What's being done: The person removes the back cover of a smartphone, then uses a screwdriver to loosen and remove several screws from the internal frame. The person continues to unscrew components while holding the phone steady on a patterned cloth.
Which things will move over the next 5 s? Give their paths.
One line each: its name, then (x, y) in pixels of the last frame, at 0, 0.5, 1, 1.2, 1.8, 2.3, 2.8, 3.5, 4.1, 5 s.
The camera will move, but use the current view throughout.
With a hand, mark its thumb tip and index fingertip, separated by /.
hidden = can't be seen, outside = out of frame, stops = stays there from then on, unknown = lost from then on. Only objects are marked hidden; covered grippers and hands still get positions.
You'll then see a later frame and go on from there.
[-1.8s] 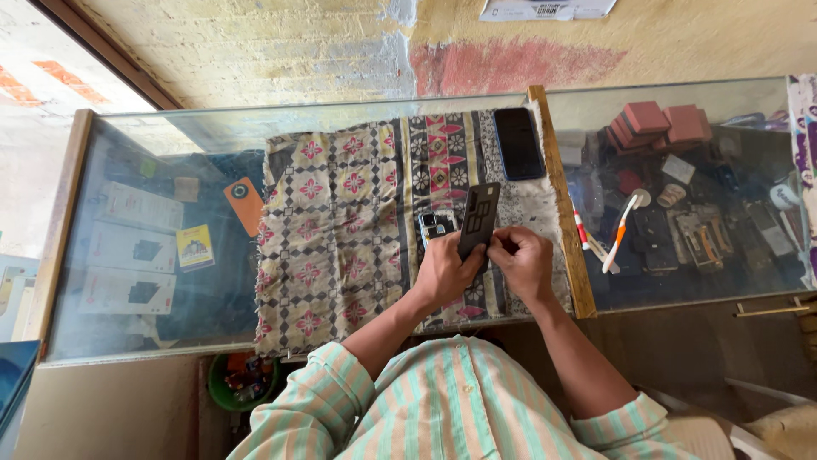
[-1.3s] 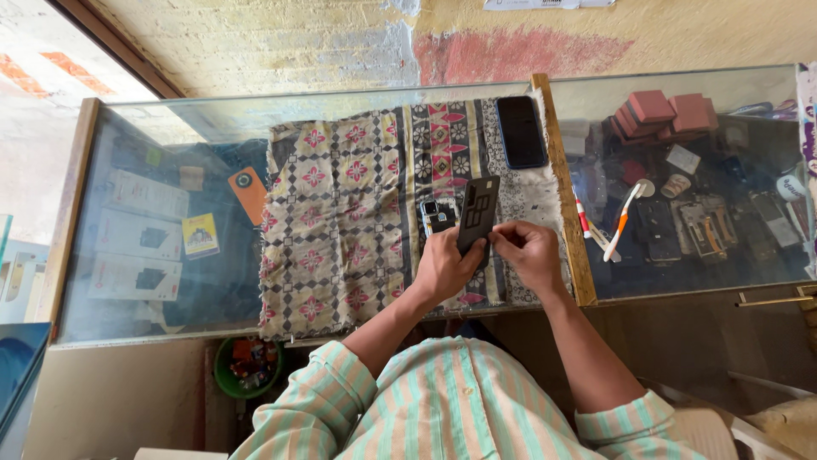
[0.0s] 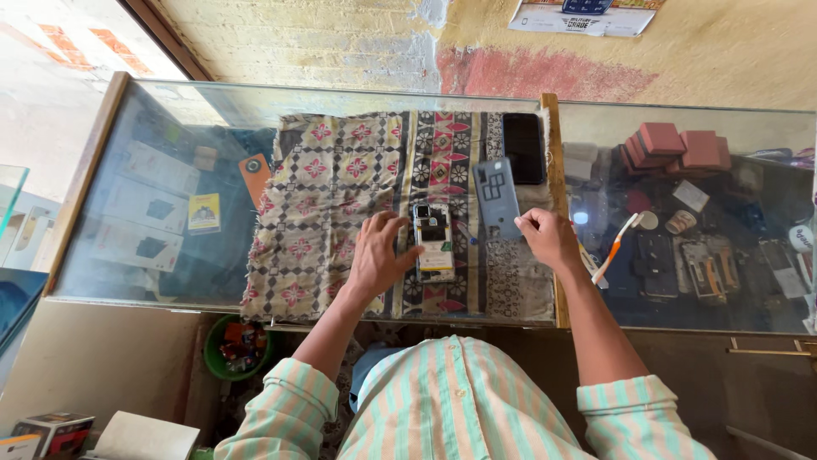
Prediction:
red and white screwdriver: (573, 238) (573, 238) (573, 238) (574, 237) (526, 219) (479, 266) (478, 270) (459, 270) (457, 267) (463, 262)
left hand: (421, 249)/(403, 220) (403, 278)/(375, 227) (402, 275)/(379, 233) (408, 261)/(393, 237) (438, 292)/(419, 246) (457, 319)/(453, 285) (461, 318)/(453, 280) (460, 318)/(453, 281) (453, 280)/(453, 263) (464, 279)/(465, 263)
right hand: (514, 217)/(522, 228) (469, 325)/(485, 268) (573, 265)/(571, 264) (570, 244)/(585, 240) (537, 228)/(541, 221) (486, 267)/(490, 258) (482, 270)/(490, 253) (465, 274)/(451, 254) (466, 272)/(456, 257) (465, 269)/(460, 248)

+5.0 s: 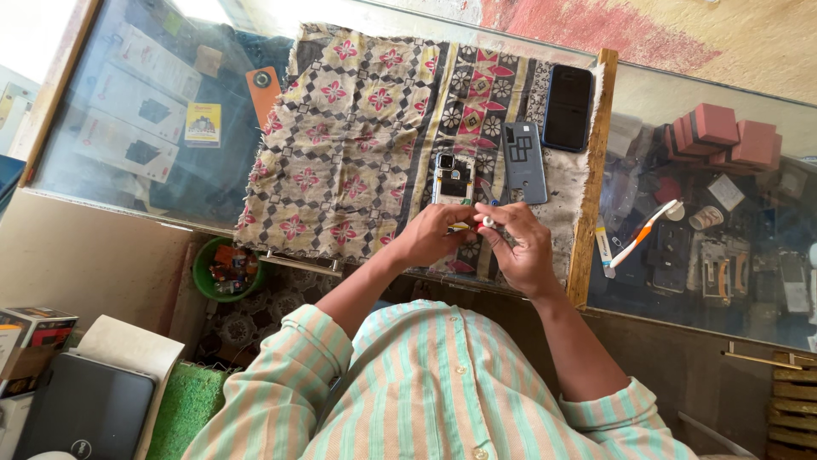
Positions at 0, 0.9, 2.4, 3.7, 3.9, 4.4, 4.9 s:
red and white screwdriver: (484, 224) (474, 232) (580, 214) (596, 199) (554, 200) (476, 224) (467, 230)
left hand: (474, 240)/(477, 224) (473, 237)/(473, 218) (468, 232)/(453, 234) (510, 147)/(505, 154) (483, 174)/(479, 176) (433, 242)/(435, 221) (434, 240)/(437, 221)
right hand: (479, 231)/(479, 208) (470, 234)/(468, 218) (590, 212)/(605, 198) (614, 197)/(632, 179) (575, 194)/(580, 177) (480, 223)/(482, 204) (465, 232)/(464, 215)

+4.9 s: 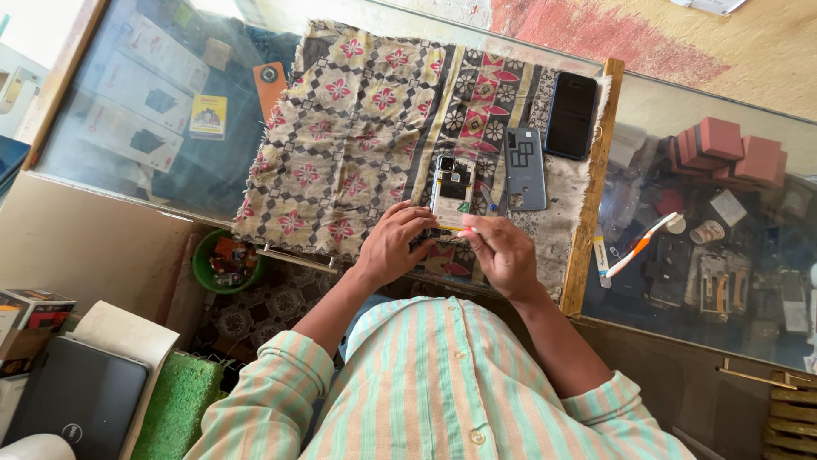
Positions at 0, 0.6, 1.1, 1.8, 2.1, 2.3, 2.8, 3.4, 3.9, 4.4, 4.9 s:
red and white screwdriver: (465, 233) (463, 229) (463, 229) (459, 230) (459, 228) (460, 230) (457, 229) (467, 224) (518, 211) (568, 227) (571, 225)
left hand: (432, 242)/(435, 223) (433, 243)/(444, 227) (451, 235)/(453, 230) (455, 238)/(459, 226) (456, 239)/(463, 225) (455, 235)/(457, 225) (455, 241)/(457, 226) (447, 250)/(442, 238) (448, 230)/(438, 236) (446, 222)/(443, 226) (513, 171)/(517, 167)
right hand: (462, 235)/(462, 217) (455, 235)/(456, 217) (459, 234)/(455, 213) (465, 232)/(455, 219) (460, 234)/(455, 215) (465, 232)/(454, 213) (461, 233)/(452, 219) (465, 230)/(462, 211) (521, 211)/(525, 195) (576, 227)/(590, 207) (577, 224)/(591, 205)

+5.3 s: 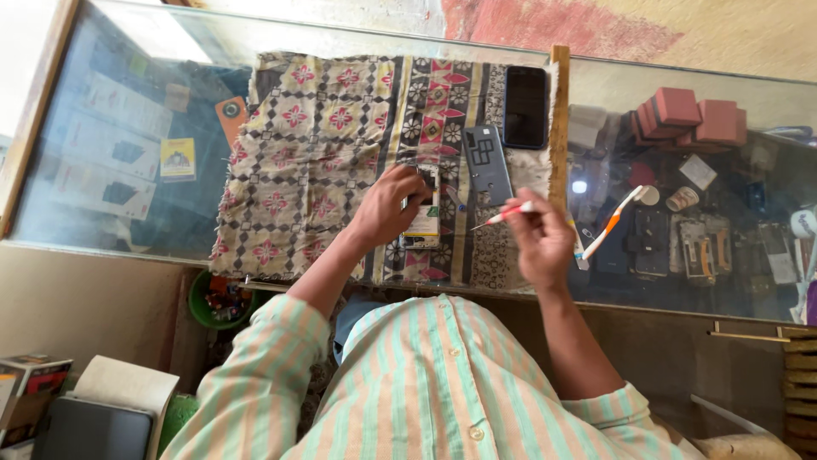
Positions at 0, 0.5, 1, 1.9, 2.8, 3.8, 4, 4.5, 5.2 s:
red and white screwdriver: (506, 215) (437, 228) (436, 228) (421, 240) (424, 233) (423, 240) (425, 239) (429, 236) (434, 232)
left hand: (419, 197)/(424, 196) (406, 251)/(412, 220) (409, 250)/(413, 221) (404, 251)/(407, 221) (419, 248)/(417, 232) (418, 250)/(420, 235) (414, 246)/(423, 233) (412, 247)/(419, 231) (417, 254)/(409, 248)
right hand: (513, 212)/(520, 193) (432, 238)/(433, 218) (432, 237)/(431, 219) (420, 249)/(411, 229) (421, 239)/(412, 227) (421, 246)/(412, 232) (428, 246)/(416, 232) (423, 249)/(408, 234) (439, 237)/(431, 221)

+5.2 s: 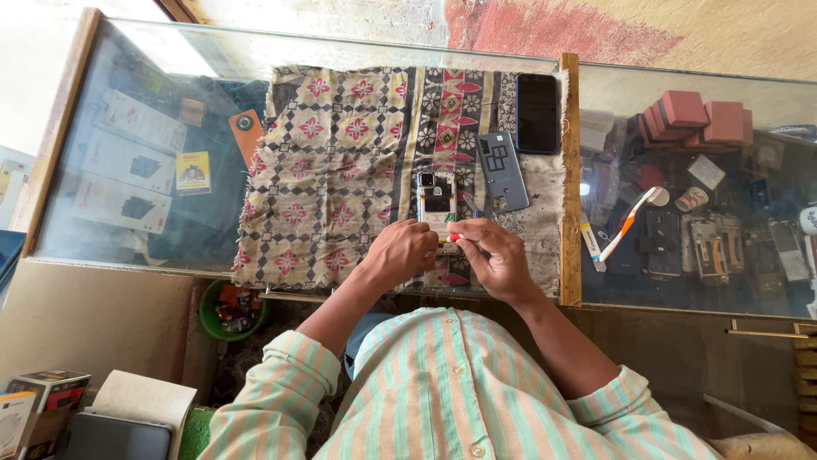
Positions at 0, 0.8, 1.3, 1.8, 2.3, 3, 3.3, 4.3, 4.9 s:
red and white screwdriver: (452, 238) (542, 212) (550, 216) (448, 238) (439, 234) (423, 247) stops
left hand: (433, 260)/(424, 254) (458, 210)/(454, 209) (475, 175)/(475, 174) (411, 255)/(420, 232) (420, 258)/(424, 232) (414, 253)/(424, 234) (418, 248)/(423, 236) (432, 251)/(424, 234) (429, 252)/(427, 232)
right hand: (457, 242)/(449, 228) (551, 214)/(557, 195) (560, 217)/(568, 197) (451, 244)/(449, 226) (442, 240)/(441, 220) (421, 250)/(413, 232) (427, 242)/(414, 231) stops

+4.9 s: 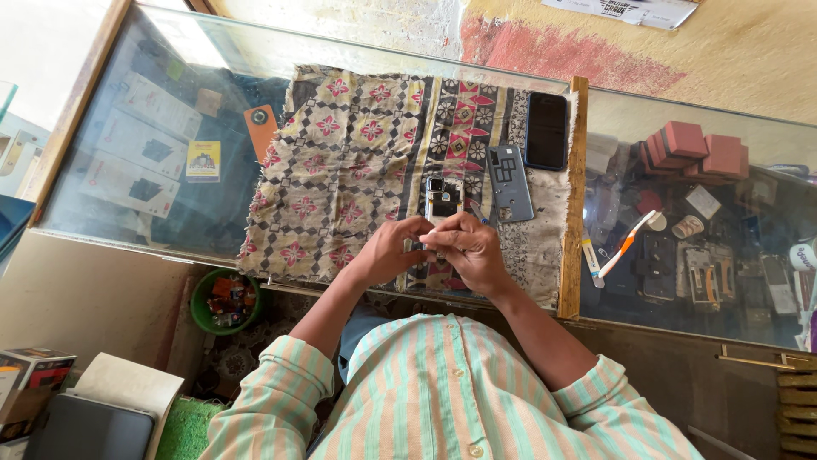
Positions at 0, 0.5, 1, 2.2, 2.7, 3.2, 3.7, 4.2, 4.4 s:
red and white screwdriver: (425, 245) (427, 245) (432, 239) (535, 242) (541, 234) (488, 213) (499, 217) (471, 237) (471, 237)
left hand: (431, 256)/(431, 236) (430, 256)/(432, 234) (423, 257)/(422, 242) (462, 205)/(462, 208) (478, 188)/(472, 188) (426, 260)/(414, 220) (433, 279)/(426, 231) (430, 296)/(432, 264) (430, 295)/(432, 264)
right hand: (429, 247)/(423, 238) (427, 249)/(419, 236) (431, 246)/(424, 227) (547, 239)/(555, 220) (551, 232)/(560, 211) (493, 213)/(499, 192) (505, 217)/(512, 196) (471, 242)/(477, 218) (471, 240)/(477, 216)

